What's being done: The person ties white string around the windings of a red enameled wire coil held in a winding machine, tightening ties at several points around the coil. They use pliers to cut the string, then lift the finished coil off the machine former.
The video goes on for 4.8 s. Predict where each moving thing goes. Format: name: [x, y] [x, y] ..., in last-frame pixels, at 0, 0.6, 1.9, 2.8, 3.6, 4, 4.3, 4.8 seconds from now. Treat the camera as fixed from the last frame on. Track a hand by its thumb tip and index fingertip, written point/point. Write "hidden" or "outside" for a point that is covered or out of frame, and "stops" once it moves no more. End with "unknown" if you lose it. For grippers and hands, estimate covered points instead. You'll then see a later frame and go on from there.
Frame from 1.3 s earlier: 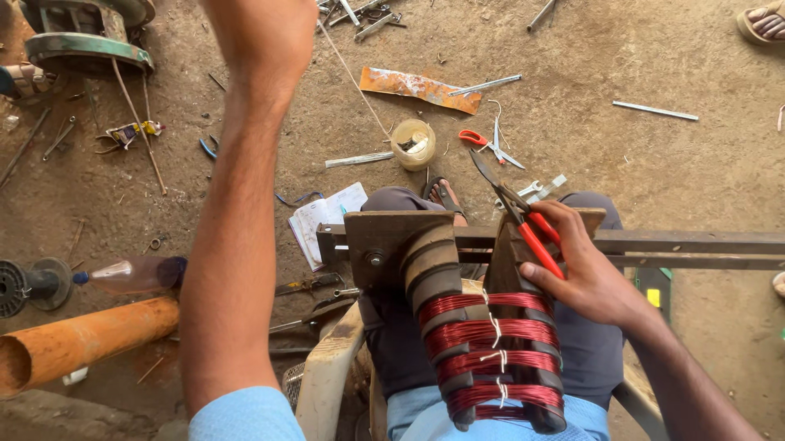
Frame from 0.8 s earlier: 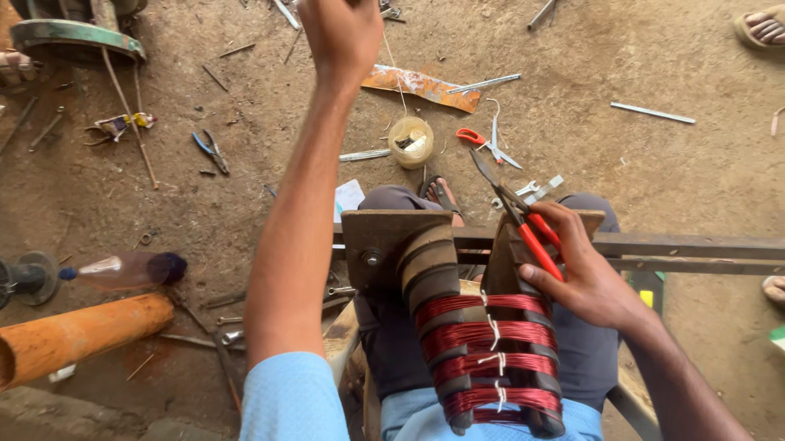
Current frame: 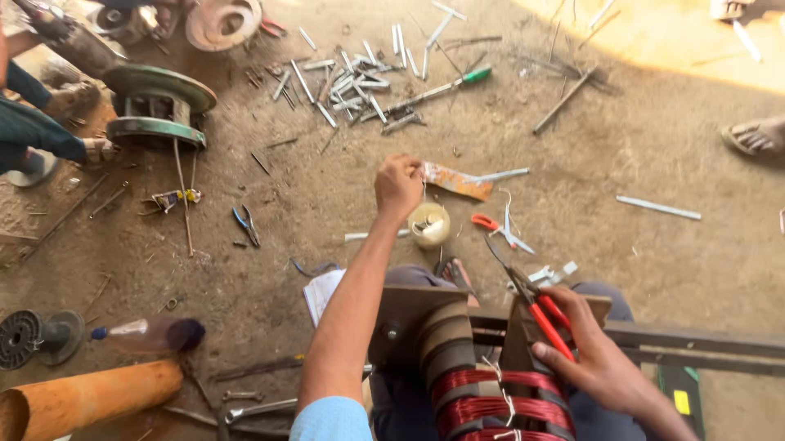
winding former with red wire coil: [488, 374] [477, 363] [477, 332] [467, 325] [443, 360] [425, 375] [429, 363] [432, 393]
red-handled cutting pliers: [531, 301] [539, 288] hidden hidden outside stops
left hand: [428, 158]/[422, 154] [478, 245]/[484, 229] [516, 222]/[520, 219] [457, 230]/[477, 239] [501, 348]/[490, 330] [484, 326]/[506, 312] [486, 310]/[505, 311] [472, 383]/[487, 348]
right hand: [536, 348]/[546, 288] [538, 329]/[543, 277] [689, 266]/[659, 232] [626, 233]/[609, 201] [497, 339]/[447, 261] [477, 326]/[454, 270] [480, 308]/[450, 266] [478, 369]/[453, 298]

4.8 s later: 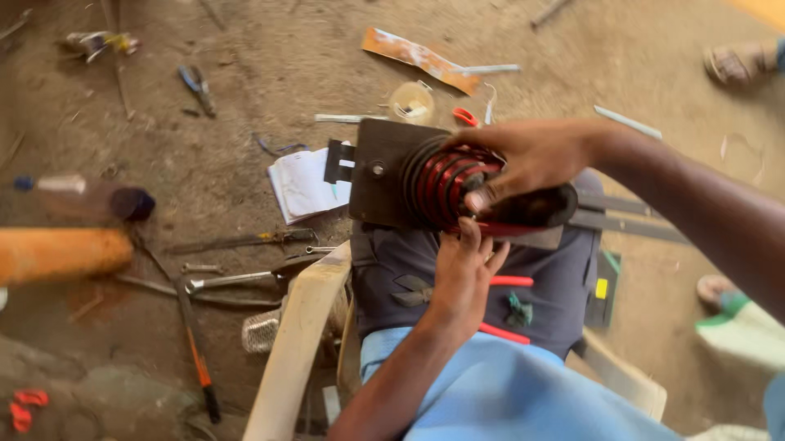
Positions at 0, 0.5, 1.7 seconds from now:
winding former with red wire coil: [460, 186] [507, 86] [595, 62]
left hand: [461, 228]/[472, 207] [549, 192]/[500, 122] [578, 161]/[553, 71]
right hand: [477, 205]/[450, 152] [576, 194]/[559, 29] [567, 187]/[661, 68]

